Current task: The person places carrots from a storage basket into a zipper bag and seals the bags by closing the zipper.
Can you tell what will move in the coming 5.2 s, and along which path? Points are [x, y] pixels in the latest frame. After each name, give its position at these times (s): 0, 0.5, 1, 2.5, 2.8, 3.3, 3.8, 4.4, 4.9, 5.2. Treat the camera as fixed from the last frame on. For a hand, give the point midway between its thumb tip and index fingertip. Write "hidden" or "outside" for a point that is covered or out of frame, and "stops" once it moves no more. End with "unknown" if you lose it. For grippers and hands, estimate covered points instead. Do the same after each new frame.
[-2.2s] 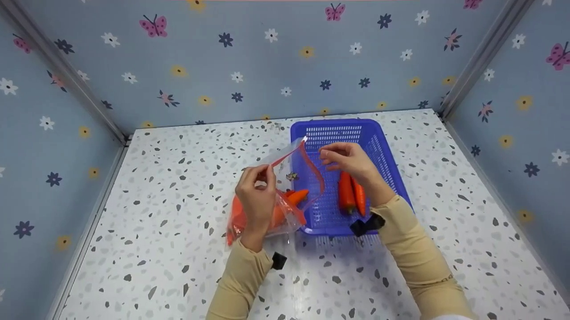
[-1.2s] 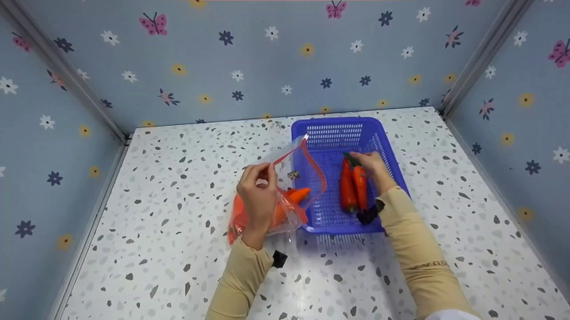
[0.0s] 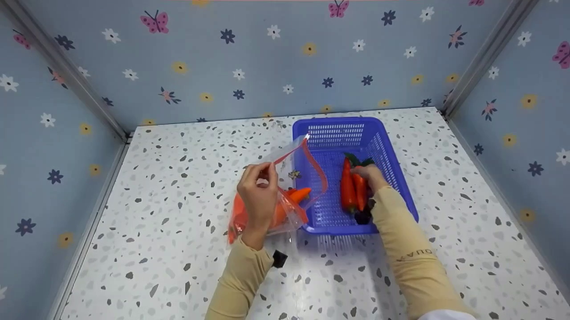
orange carrot with green leaves: [361, 188] [359, 187] [359, 187] [354, 180] [351, 188] [332, 192] [312, 190] [298, 187] hidden hidden
right hand: [347, 169] [348, 175] [348, 174] [342, 158] [335, 167] [311, 173] [291, 173] [285, 167] [292, 159] [301, 146]

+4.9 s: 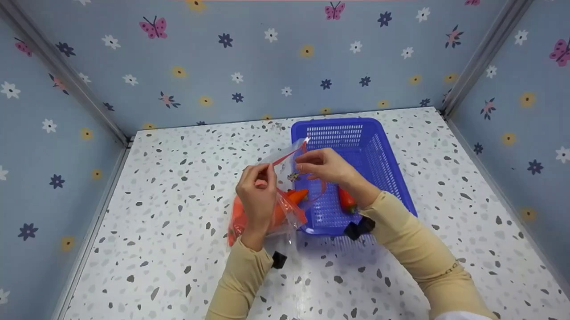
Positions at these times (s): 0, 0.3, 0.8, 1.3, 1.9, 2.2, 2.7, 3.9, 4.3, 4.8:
red-orange carrot with short green stem: [346, 195] [346, 195] [346, 195] [346, 195] [346, 195] [346, 195] [345, 189] [338, 180] [335, 175] [330, 182]
right hand: [290, 160] [299, 148] [315, 131] [329, 135] [341, 156] [339, 165] [338, 178] [334, 173] stops

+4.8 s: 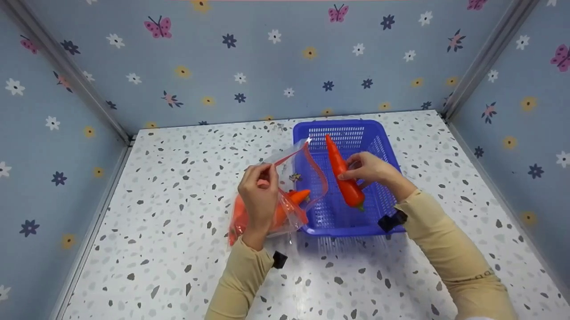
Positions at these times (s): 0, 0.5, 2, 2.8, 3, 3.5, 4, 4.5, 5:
clear zipper bag with red zip strip: [278, 196] [278, 197] [278, 197] [279, 195] [280, 193] [281, 189] [282, 186] stops
red-orange carrot with short green stem: [345, 176] [344, 187] [297, 197] hidden hidden hidden hidden hidden hidden
left hand: [267, 162] [268, 162] [267, 162] [263, 159] [261, 158] [259, 153] [257, 146] [254, 142] [256, 141]
right hand: [335, 170] [333, 181] [290, 170] [304, 152] [307, 146] [304, 140] [300, 137] [300, 140] [304, 141]

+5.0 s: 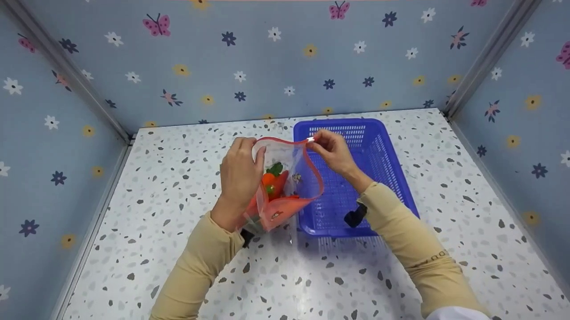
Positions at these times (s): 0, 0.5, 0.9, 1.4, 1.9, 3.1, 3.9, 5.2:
clear zipper bag with red zip strip: [279, 184] [282, 187] [282, 189] [282, 190] [281, 190] [277, 182] [281, 167] [259, 162]
left hand: [255, 141] [285, 139] [298, 142] [295, 142] [294, 142] [272, 146] [244, 158] [200, 136]
right hand: [304, 141] [302, 143] [301, 144] [298, 145] [298, 141] [304, 120] [321, 115] [333, 125]

